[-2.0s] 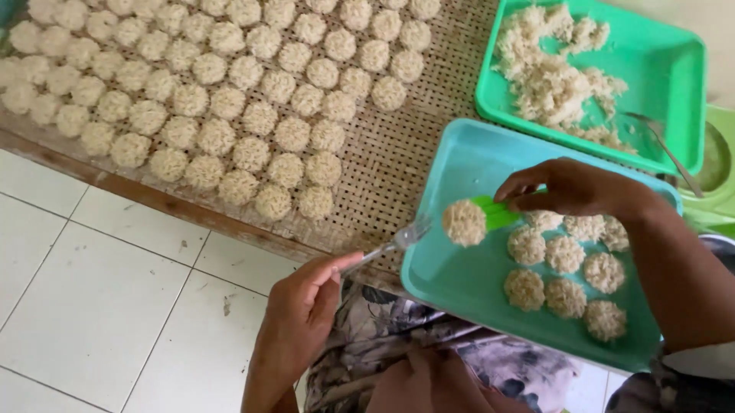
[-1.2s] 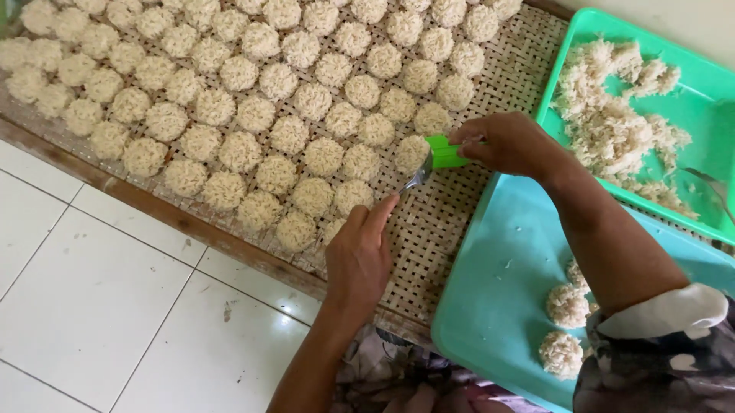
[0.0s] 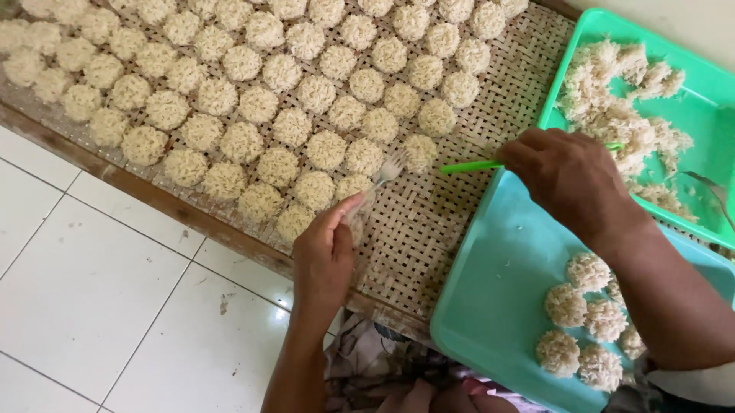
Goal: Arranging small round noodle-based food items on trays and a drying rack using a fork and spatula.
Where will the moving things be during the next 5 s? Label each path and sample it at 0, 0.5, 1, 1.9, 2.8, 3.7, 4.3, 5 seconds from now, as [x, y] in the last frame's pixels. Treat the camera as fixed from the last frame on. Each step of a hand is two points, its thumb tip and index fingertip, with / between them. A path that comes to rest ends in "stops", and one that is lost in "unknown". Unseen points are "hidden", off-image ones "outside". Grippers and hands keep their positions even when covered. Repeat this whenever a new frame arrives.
metal fork: [377, 184] [378, 214] [381, 220] [379, 209] [364, 203] [397, 239] [520, 339] [513, 349]
green plastic spatula: [488, 165] [426, 129] [417, 135] [438, 168] [457, 152] [608, 198] [670, 382] [615, 366]
left hand: [345, 229]/[355, 195] [347, 249]/[368, 222] [351, 250]/[373, 222] [355, 250]/[366, 218] [344, 241]/[353, 211] [362, 287]/[374, 247] [475, 360]/[501, 342] [462, 373]/[491, 350]
right hand: [512, 158]/[502, 154] [443, 111]/[447, 125] [444, 113]/[434, 130] [463, 169]/[451, 158] [483, 143]/[471, 143] [641, 209]/[636, 188] [702, 404]/[696, 375] [649, 399]/[646, 378]

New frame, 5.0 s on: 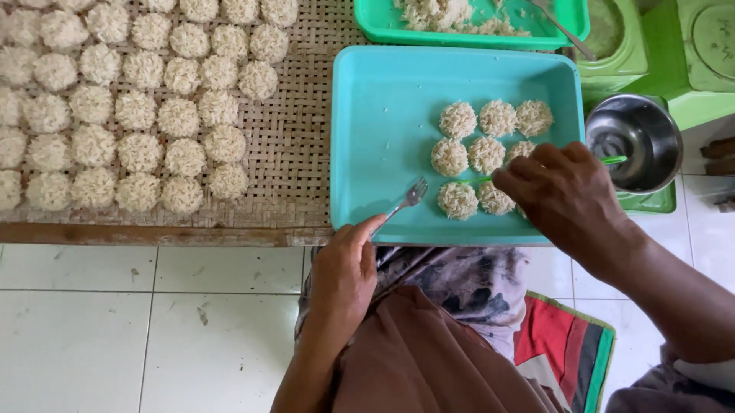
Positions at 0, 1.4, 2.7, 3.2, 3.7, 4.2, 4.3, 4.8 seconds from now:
green plastic spatula: [486, 179] [487, 201] [490, 178] [504, 174] [501, 179] [497, 194] [491, 203] [515, 181]
left hand: [368, 248]/[380, 216] [367, 249]/[381, 222] [372, 256]/[386, 228] [373, 252]/[387, 227] [373, 252]/[387, 227] [362, 257]/[376, 229] stops
right hand: [518, 191]/[509, 175] [530, 196]/[507, 188] [525, 169]/[506, 170] [550, 160]/[508, 173] [530, 172]/[507, 175] [530, 181]/[505, 185] [523, 194]/[500, 192] [545, 195]/[532, 174]

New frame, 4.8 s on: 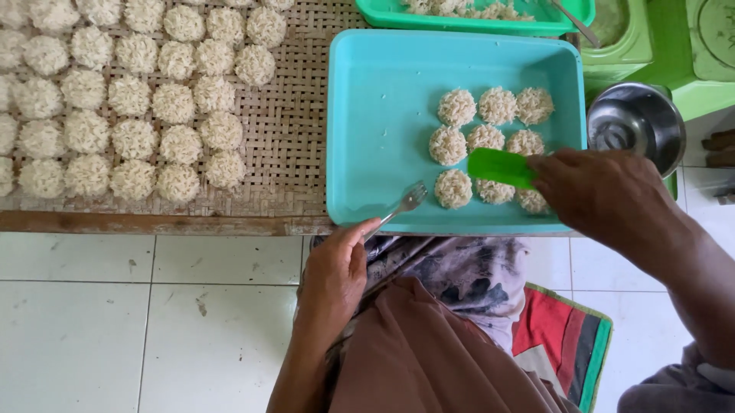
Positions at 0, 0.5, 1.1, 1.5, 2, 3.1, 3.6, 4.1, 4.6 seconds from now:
metal fork: [396, 211] [400, 210] [399, 202] [384, 199] [386, 207] [375, 209] [381, 216] [383, 216] [361, 207]
green plastic spatula: [513, 170] [492, 179] [494, 171] [498, 167] [477, 168] [458, 183] [503, 167] [475, 187] [456, 188]
round noodle cake: [452, 188] [452, 188] [452, 188] [452, 188] [452, 188] [433, 200] [432, 195] [427, 197] [414, 193]
left hand: [361, 249]/[375, 222] [371, 244]/[383, 218] [370, 239]/[380, 211] [352, 237]/[363, 210] [357, 244]/[367, 218] [342, 253]/[353, 221] [349, 257]/[360, 226] [352, 257]/[363, 226] [339, 247]/[351, 213]
right hand: [544, 183]/[531, 162] [524, 190]/[503, 167] [525, 172]/[512, 162] [518, 171]/[514, 155] [507, 173]/[488, 151] [493, 193]/[470, 178] [525, 164]/[526, 162] [488, 177]/[489, 182] [471, 184]/[464, 183]

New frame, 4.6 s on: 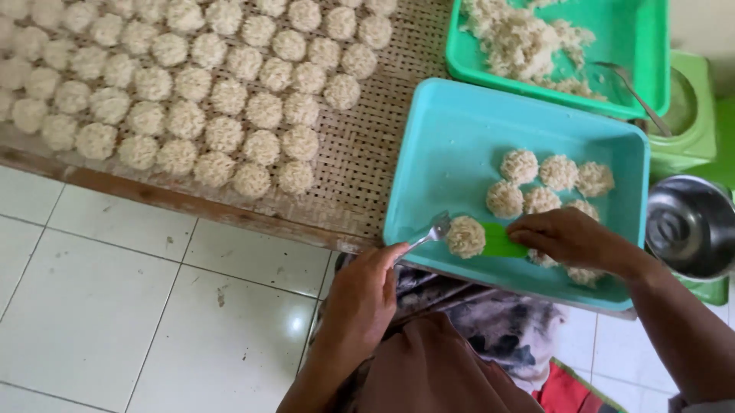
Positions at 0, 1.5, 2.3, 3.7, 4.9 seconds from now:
metal fork: [420, 240] [283, 141] [306, 169] [239, 178] [250, 177]
green plastic spatula: [505, 240] [376, 88] [319, 109] [309, 174] [311, 175]
round noodle cake: [465, 236] [314, 114] [325, 123] [333, 113] [333, 113]
left hand: [392, 273]/[409, 243] [263, 176]/[273, 150] [293, 204]/[296, 177] [209, 225]/[226, 192] [218, 227]/[237, 190]
right hand: [521, 240]/[513, 237] [405, 82]/[405, 91] [348, 86]/[337, 90] [336, 169]/[328, 170] [332, 165]/[324, 168]

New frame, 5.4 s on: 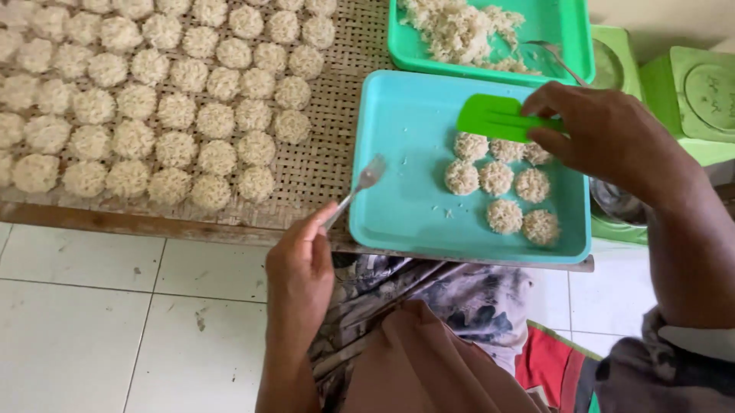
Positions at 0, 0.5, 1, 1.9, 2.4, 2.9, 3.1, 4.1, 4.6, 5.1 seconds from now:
metal fork: [353, 193] [408, 210] [419, 216] [453, 193] [443, 187] [445, 186] [446, 186] [425, 192] stops
green plastic spatula: [509, 120] [526, 228] [485, 217] [552, 159] [510, 172] [510, 179] [509, 178] [501, 173] [526, 158] [511, 170]
left hand: [324, 234]/[331, 206] [378, 243]/[389, 218] [386, 240]/[404, 219] [426, 217]/[438, 195] [418, 210]/[427, 192] [419, 211]/[428, 193] [420, 212]/[429, 192] [400, 220]/[407, 196] [399, 217]/[411, 197] [405, 218]/[415, 197]
right hand: [536, 134]/[533, 111] [553, 244]/[536, 221] [506, 232]/[494, 213] [584, 183]/[574, 152] [540, 187]/[522, 168] [537, 198]/[530, 177] [535, 198]/[529, 178] [538, 179]/[518, 173] [560, 154]/[544, 148] [541, 172]/[517, 161]

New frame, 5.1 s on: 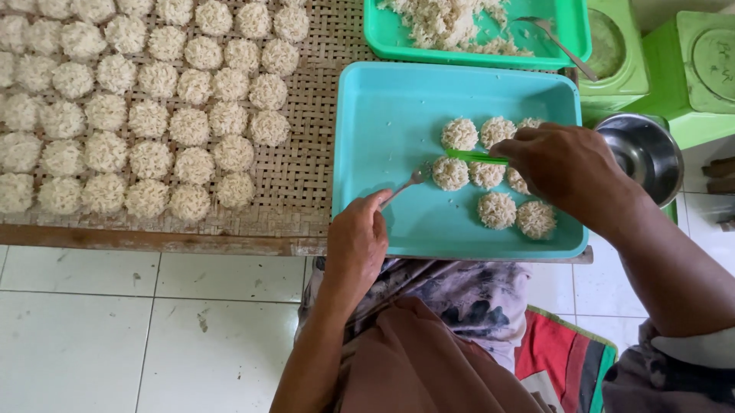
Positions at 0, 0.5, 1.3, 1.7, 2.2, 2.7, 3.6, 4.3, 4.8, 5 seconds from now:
metal fork: [402, 188] [403, 175] [411, 178] [410, 179] [387, 184] [416, 172] [415, 230] [376, 231] stops
green plastic spatula: [485, 157] [510, 211] [482, 222] [473, 206] [483, 220] [470, 201] [510, 187] [457, 153] [455, 150] [440, 177]
round noodle cake: [450, 172] [450, 172] [450, 172] [454, 173] [452, 172] [453, 171] [430, 196] [420, 202] stops
left hand: [377, 216]/[387, 193] [374, 205]/[386, 181] [383, 200]/[396, 180] [381, 202]/[395, 181] [358, 215]/[370, 190] [388, 194]/[401, 174] [377, 261]/[396, 232] [340, 266]/[356, 236] stops
right hand: [515, 157]/[490, 146] [538, 223]/[539, 185] [509, 246]/[496, 230] [496, 226]/[480, 210] [516, 249]/[497, 225] [487, 219]/[478, 207] [543, 210]/[527, 185] [500, 144]/[495, 154] [486, 139]/[480, 145] [481, 162]/[474, 170]

